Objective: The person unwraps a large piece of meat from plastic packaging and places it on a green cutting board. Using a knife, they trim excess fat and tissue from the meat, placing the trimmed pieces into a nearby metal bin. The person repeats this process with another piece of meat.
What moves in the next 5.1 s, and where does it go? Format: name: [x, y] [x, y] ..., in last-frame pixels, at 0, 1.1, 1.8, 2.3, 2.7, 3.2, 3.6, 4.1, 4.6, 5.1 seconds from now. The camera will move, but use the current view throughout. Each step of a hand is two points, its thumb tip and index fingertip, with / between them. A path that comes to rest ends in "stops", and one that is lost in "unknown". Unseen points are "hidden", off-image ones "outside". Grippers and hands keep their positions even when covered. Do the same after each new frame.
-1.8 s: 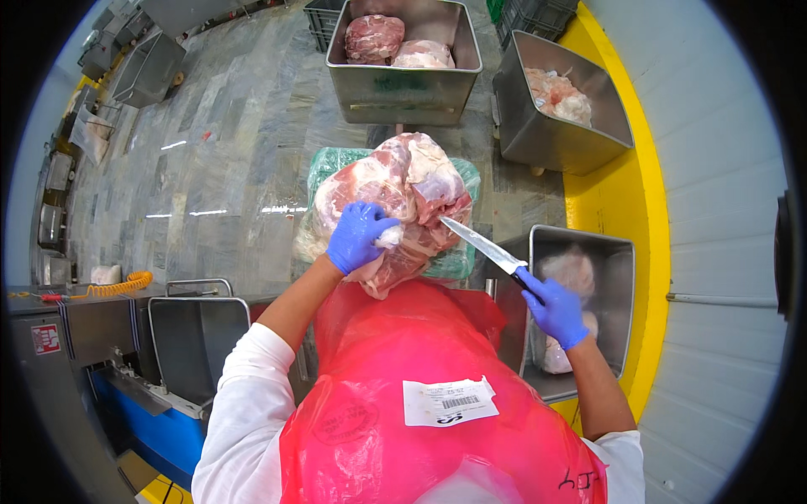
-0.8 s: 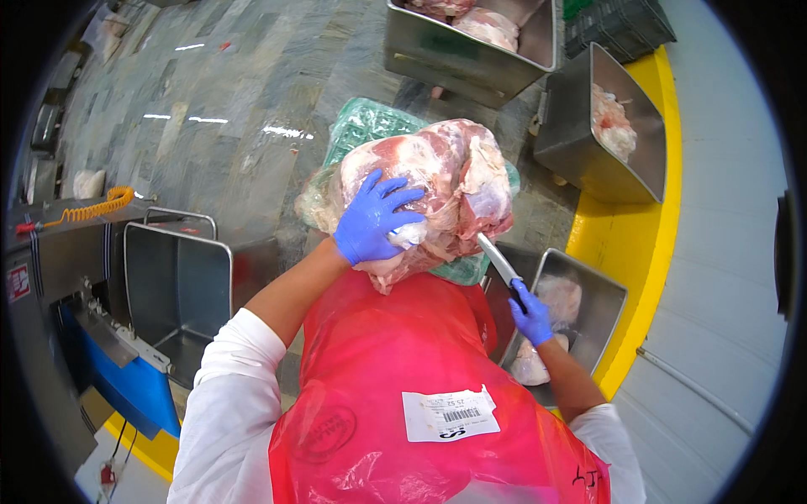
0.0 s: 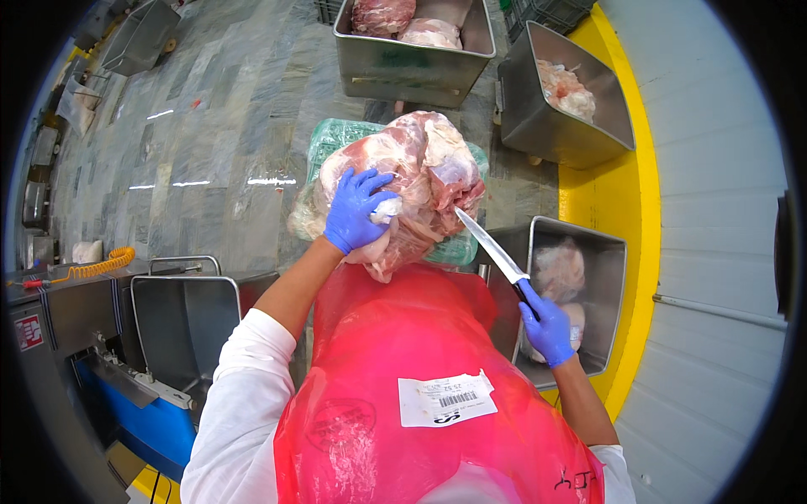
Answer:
black-handled knife: [501, 258] [480, 251] [473, 258] [467, 206] [448, 230] [452, 233] [455, 236] [461, 240] stops
large piece of raw meat: [406, 183] [402, 181] [406, 179] [404, 180] [406, 177] [420, 179] [401, 175] [395, 172] [384, 175] [399, 179]
clear plastic meat wrapping: [378, 252] [380, 253] [349, 218] [384, 208] [389, 210] [389, 249] [379, 254] [373, 249] [335, 202] [355, 230]
crumpled white label: [387, 209] [383, 215] hidden hidden hidden [409, 244] [416, 249] [416, 228] [390, 238] hidden
left hand: [385, 218]/[396, 198] [382, 220]/[393, 201] [403, 249]/[422, 233] [405, 248]/[401, 246] [405, 247]/[402, 242] [402, 235]/[397, 229] [411, 251]/[405, 235] [398, 228]/[395, 221] [380, 247]/[380, 229] [357, 190]/[348, 167]
right hand: [524, 308]/[523, 285] [491, 283]/[496, 261] [490, 298]/[498, 277] [468, 248]/[488, 226] [445, 239]/[455, 215] [443, 212]/[456, 171] [417, 190]/[420, 146] [433, 186]/[441, 144] [425, 173]/[432, 130] [433, 175]/[446, 142]

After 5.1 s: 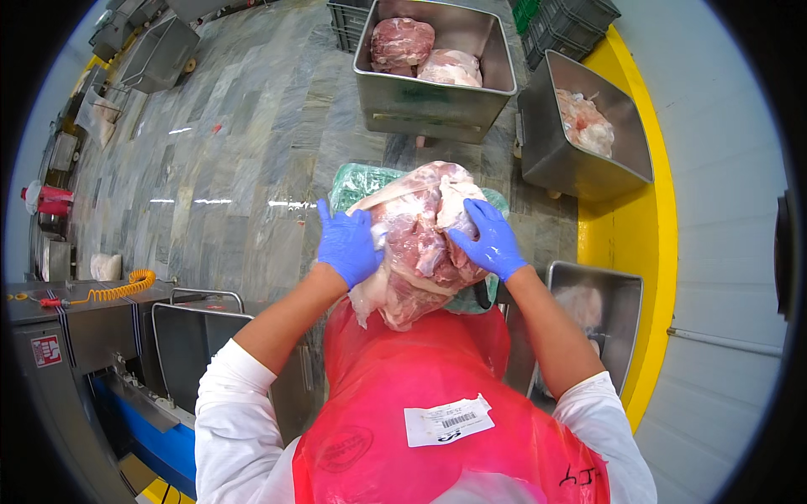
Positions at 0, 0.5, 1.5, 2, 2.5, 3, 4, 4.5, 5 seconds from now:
clear plastic meat wrapping: [378, 287] [357, 265] [356, 273] [383, 271] [364, 273] [398, 297] [371, 308] [348, 277] [345, 277]
crumpled white label: hidden hidden [325, 241] [331, 264] [338, 288] [384, 289] [345, 272] [330, 265] [374, 309]
left hand: [381, 249]/[372, 224] [354, 207]/[336, 214] [328, 250]/[318, 233] [346, 250]/[339, 239] [344, 289]/[332, 267] [382, 301]/[383, 280] [366, 340]/[366, 336] [338, 265]/[339, 259] [398, 319]/[379, 294]
right hand: [456, 234]/[469, 199] [442, 220]/[457, 178] [429, 206]/[421, 186] [420, 171]/[428, 170] [471, 200]/[471, 194] [470, 210]/[479, 187] [479, 204]/[472, 206] [484, 207]/[476, 211] [489, 206]/[479, 208]

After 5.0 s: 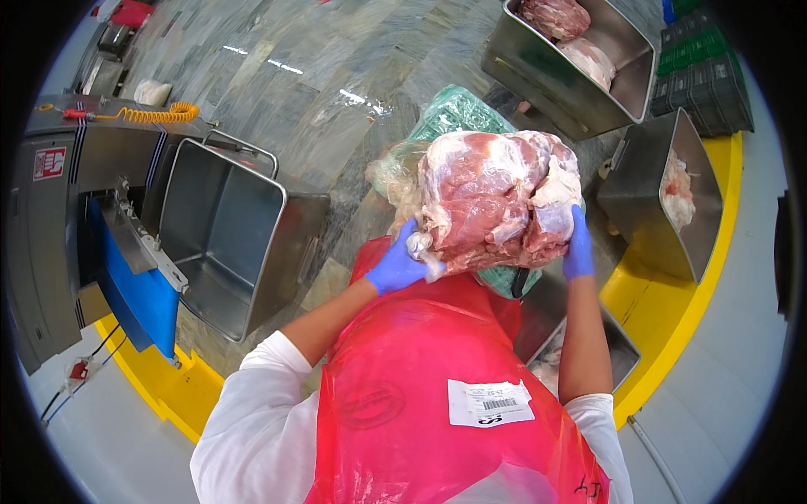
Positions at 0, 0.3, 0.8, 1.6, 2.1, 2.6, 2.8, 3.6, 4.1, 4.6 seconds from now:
black-handled knife: [520, 282] [520, 282] [520, 282] [520, 282] [520, 282] [526, 259] [516, 274] [555, 225] [545, 203] [559, 203]
large piece of raw meat: [498, 202] [503, 200] [503, 200] [493, 204] [478, 203] [457, 210] [453, 209] [480, 211] stops
clear plastic meat wrapping: [406, 195] [410, 200] [410, 194] [394, 173] [388, 148] [378, 141] [371, 161] [397, 178] [398, 198] [391, 219]
crumpled white label: [419, 242] [402, 232] [384, 195] [394, 171] [386, 153] [378, 135] [369, 156] [397, 191] [414, 213] [411, 245]
left hand: [437, 264]/[430, 229] [408, 244]/[408, 233] [395, 195]/[396, 174] [405, 173]/[420, 175] [409, 150]/[423, 153] [391, 153]/[402, 163] [387, 167]/[397, 173] [404, 240]/[404, 203] [424, 227]/[424, 206] [410, 259]/[429, 238]
right hand: [574, 208]/[561, 204] [578, 209]/[565, 205] [578, 210]/[565, 207] [579, 207]/[555, 200] [549, 239]/[537, 240] [522, 270]/[511, 262] [511, 276]/[525, 268] [516, 279]/[556, 256] [517, 274]/[555, 237] [532, 257]/[559, 223]

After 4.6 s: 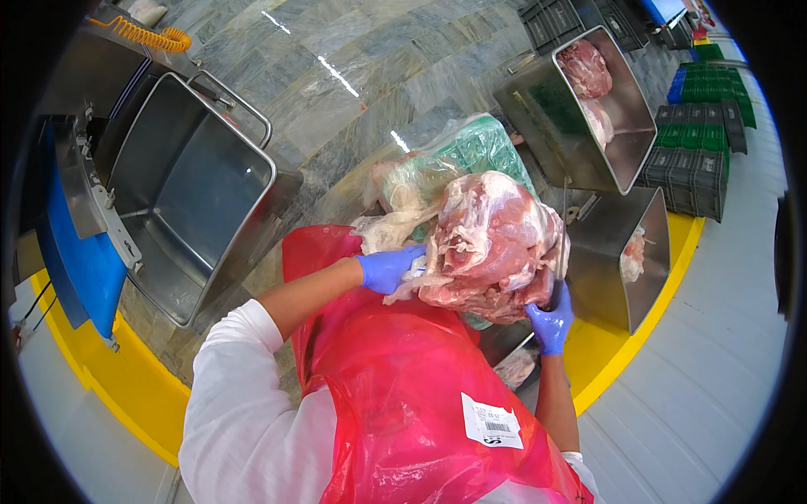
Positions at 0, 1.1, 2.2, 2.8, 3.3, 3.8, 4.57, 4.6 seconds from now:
black-handled knife: [560, 258] [561, 257] [556, 259] [552, 253] [548, 263] [554, 234] [541, 245] [538, 244]
large piece of raw meat: [494, 247] [495, 247] [485, 244] [466, 233] [472, 228] [479, 225] [454, 238] [451, 238]
clear plastic meat wrapping: [401, 233] [418, 219] [399, 216] [419, 285] [468, 326] [508, 348] [397, 307] [383, 298]
crumpled white label: [417, 266] [446, 205] [408, 224] [427, 248] [482, 283] [530, 313] [386, 254] [367, 239]
left hand: [414, 280]/[437, 262] [452, 228]/[461, 227] [419, 244]/[420, 241] [426, 282]/[419, 283] [476, 318]/[468, 315] [511, 349]/[509, 343] [391, 286]/[393, 282] [369, 273]/[371, 270]
right hand: [530, 301]/[556, 275] [530, 299]/[557, 278] [522, 292]/[545, 271] [521, 281]/[521, 278] [532, 273]/[518, 281] [536, 252]/[519, 254] [512, 275]/[508, 272] [504, 278]/[501, 276]

